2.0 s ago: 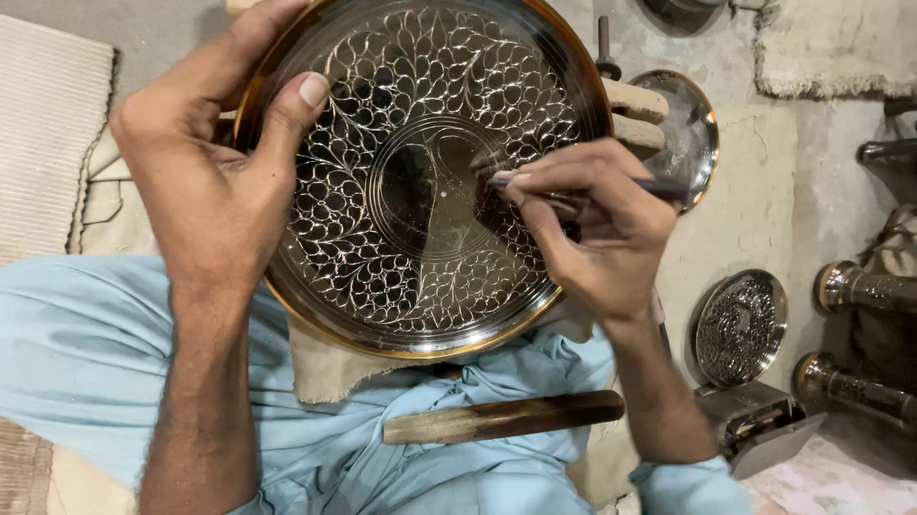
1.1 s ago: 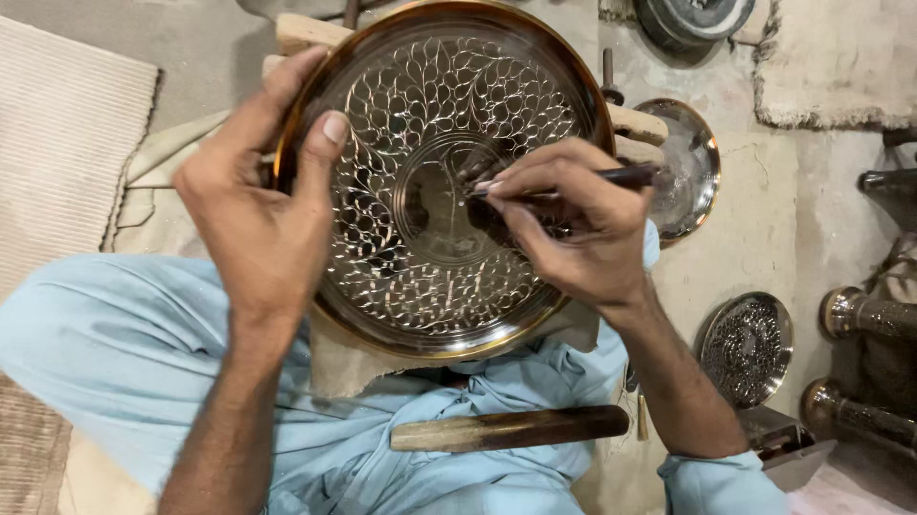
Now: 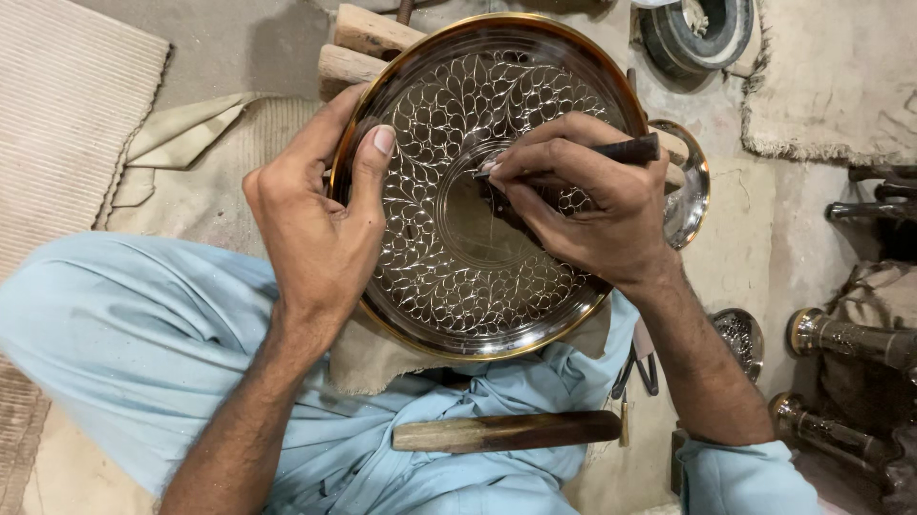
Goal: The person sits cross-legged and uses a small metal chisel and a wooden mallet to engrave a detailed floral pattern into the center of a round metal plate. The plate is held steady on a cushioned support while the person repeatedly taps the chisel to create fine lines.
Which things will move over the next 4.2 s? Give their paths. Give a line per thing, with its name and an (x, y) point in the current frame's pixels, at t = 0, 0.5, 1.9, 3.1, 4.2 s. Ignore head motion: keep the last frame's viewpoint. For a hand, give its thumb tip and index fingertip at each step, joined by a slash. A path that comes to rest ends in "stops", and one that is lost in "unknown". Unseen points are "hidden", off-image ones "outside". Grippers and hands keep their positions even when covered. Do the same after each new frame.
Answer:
small dark metal chisel: (567, 160) (569, 166) (573, 198) (570, 183) (578, 193)
right hand: (505, 182)/(505, 175) (508, 183)/(507, 176) (512, 196)/(514, 184) (515, 195)/(520, 178) (519, 198)/(527, 185)

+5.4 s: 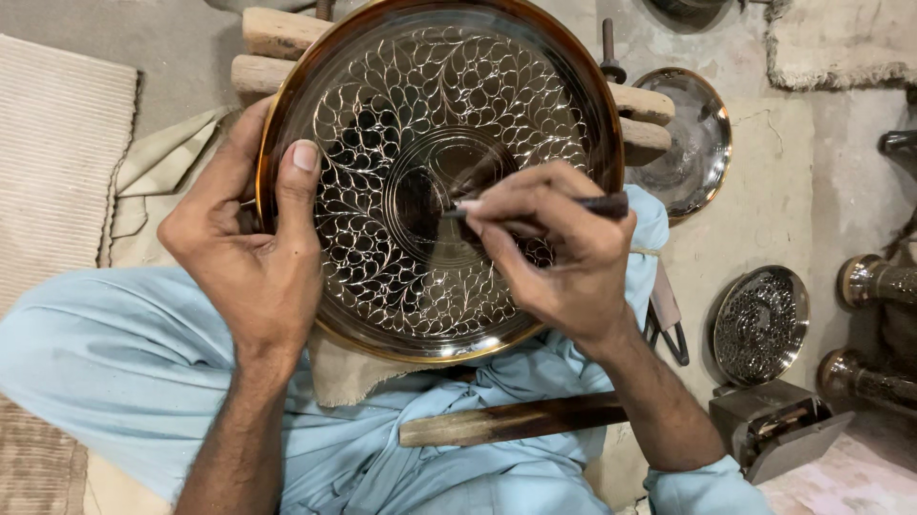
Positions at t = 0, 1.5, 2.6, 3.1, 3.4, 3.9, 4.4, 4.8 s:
small dark metal chisel: (536, 209) (513, 206) (511, 199) (506, 199) (504, 198) (497, 198) stops
left hand: (299, 154)/(278, 105) (305, 171)/(278, 124) (306, 174)/(274, 128) (303, 164)/(266, 113) (303, 166)/(268, 116) (301, 166)/(266, 116) (297, 159)/(264, 116) (295, 159)/(265, 116)
right hand: (476, 217)/(472, 207) (460, 201)/(465, 181) (461, 199)/(466, 180) (458, 202)/(461, 182) (456, 198)/(458, 178) (444, 206)/(447, 186) (441, 211)/(438, 190) (439, 209)/(436, 192)

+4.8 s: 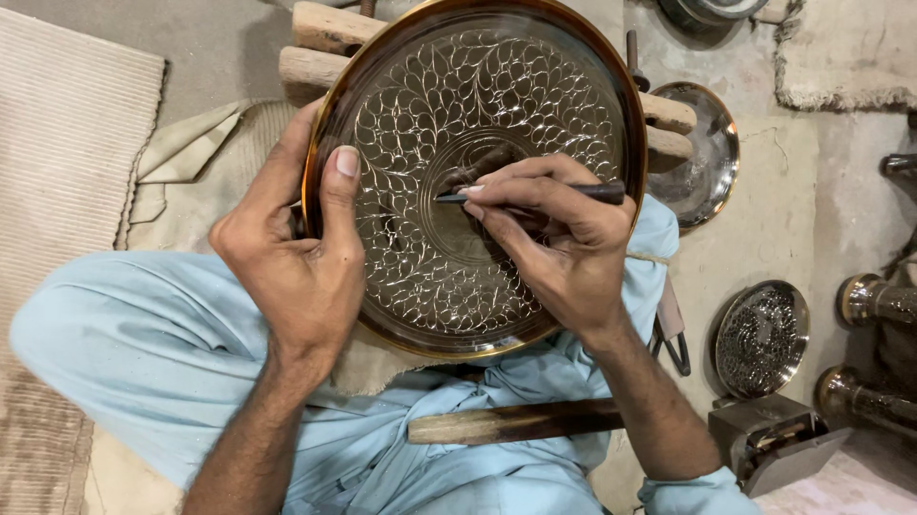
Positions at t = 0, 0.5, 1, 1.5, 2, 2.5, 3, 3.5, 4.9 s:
small dark metal chisel: (530, 196) (530, 190) (533, 184) (530, 180) (530, 178) (527, 173) (525, 170) (523, 164) (512, 158)
left hand: (343, 153)/(318, 109) (343, 154)/(318, 107) (345, 152)/(317, 105) (343, 152)/(309, 97) (344, 150)/(312, 95) (347, 146)/(315, 97) (349, 147)/(314, 90) (349, 144)/(315, 97) (359, 146)/(330, 100)
right hand: (476, 208)/(477, 191) (478, 210)/(477, 193) (477, 205)/(479, 185) (480, 209)/(477, 191) (482, 219)/(476, 199) (481, 214)/(478, 198) (478, 214)/(472, 196) (484, 222)/(472, 204) (493, 225)/(479, 217)

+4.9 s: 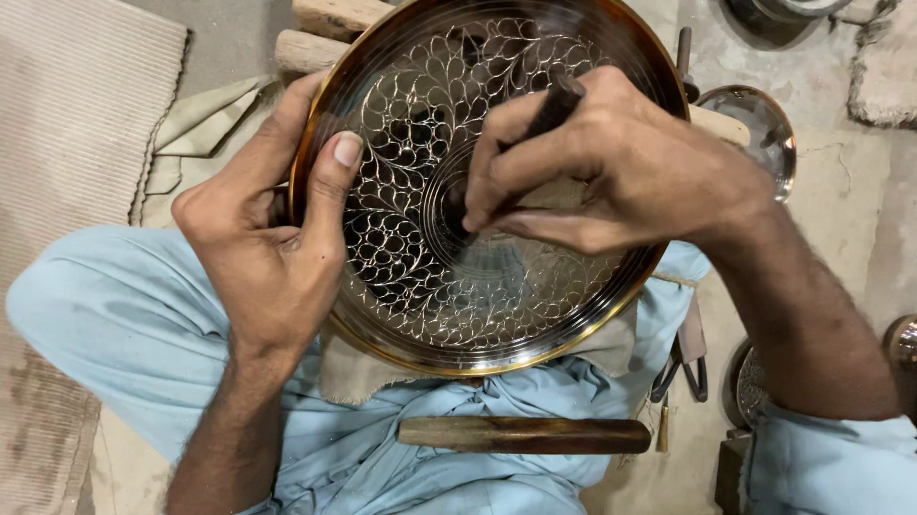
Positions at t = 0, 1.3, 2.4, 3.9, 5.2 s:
round engraved metal plate: (490, 180) (490, 217) (492, 213) (488, 197) (490, 197)
small dark metal chisel: (519, 160) (613, 214) (586, 215) (568, 195) (571, 195)
left hand: (347, 136)/(316, 82) (455, 277)/(323, 89) (350, 135)/(338, 85) (342, 112)/(330, 60) (343, 112)/(330, 64)
right hand: (492, 234)/(475, 224) (603, 215)/(611, 202) (528, 215)/(532, 195) (515, 201)/(526, 174) (516, 201)/(527, 178)

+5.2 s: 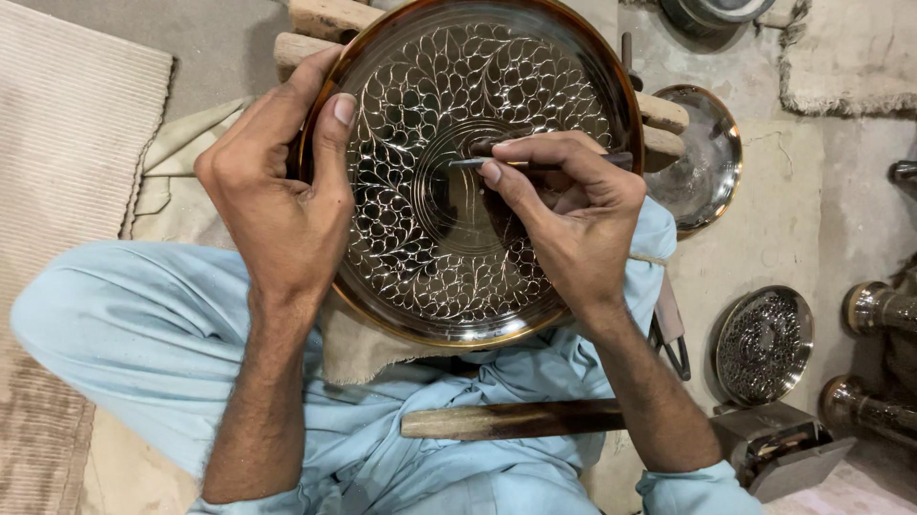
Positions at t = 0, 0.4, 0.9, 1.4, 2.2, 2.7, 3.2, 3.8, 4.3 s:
right hand: (495, 172)/(502, 149) (495, 172)/(499, 152) (495, 173)/(500, 153) (488, 181)/(494, 165) (489, 190)/(490, 173) (489, 188)/(488, 171) (489, 183)/(489, 163) (492, 196)/(489, 179) (494, 193)/(493, 174)

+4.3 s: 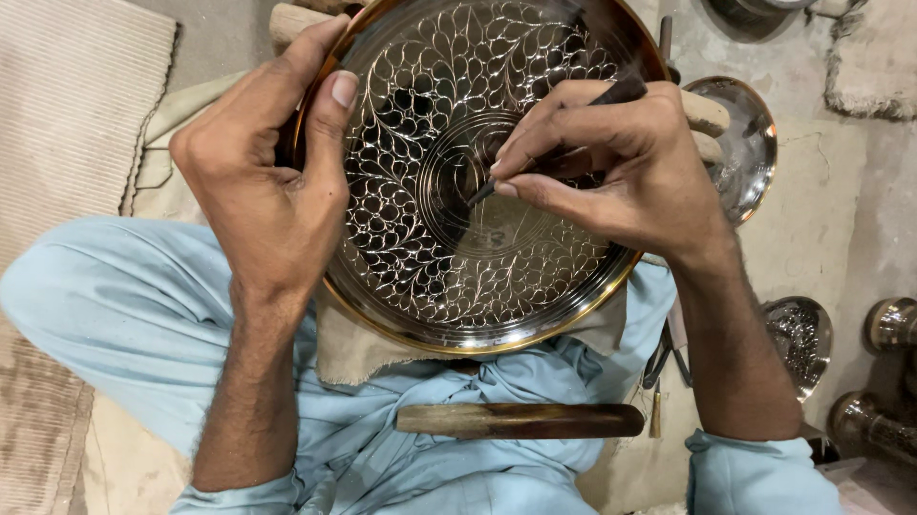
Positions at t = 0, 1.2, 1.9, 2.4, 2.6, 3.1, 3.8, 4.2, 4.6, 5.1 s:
small dark metal chisel: (556, 145) (559, 168) (559, 168) (552, 167) (557, 165) (555, 162) (556, 152) stops
left hand: (341, 76)/(331, 34) (327, 76)/(316, 40) (323, 81)/(315, 33) (322, 81)/(311, 34) (328, 77)/(313, 36) (326, 76)/(314, 39) (324, 84)/(318, 39) (329, 83)/(322, 40) (327, 88)/(325, 43) (322, 90)/(319, 45)
right hand: (508, 189)/(508, 168) (509, 170)/(521, 151) (511, 170)/(521, 154) (502, 179)/(510, 158) (505, 170)/(515, 148) (502, 172)/(508, 153) (501, 178)/(505, 160) (504, 176)/(507, 162) (508, 183)/(505, 161) (508, 199)/(510, 181)

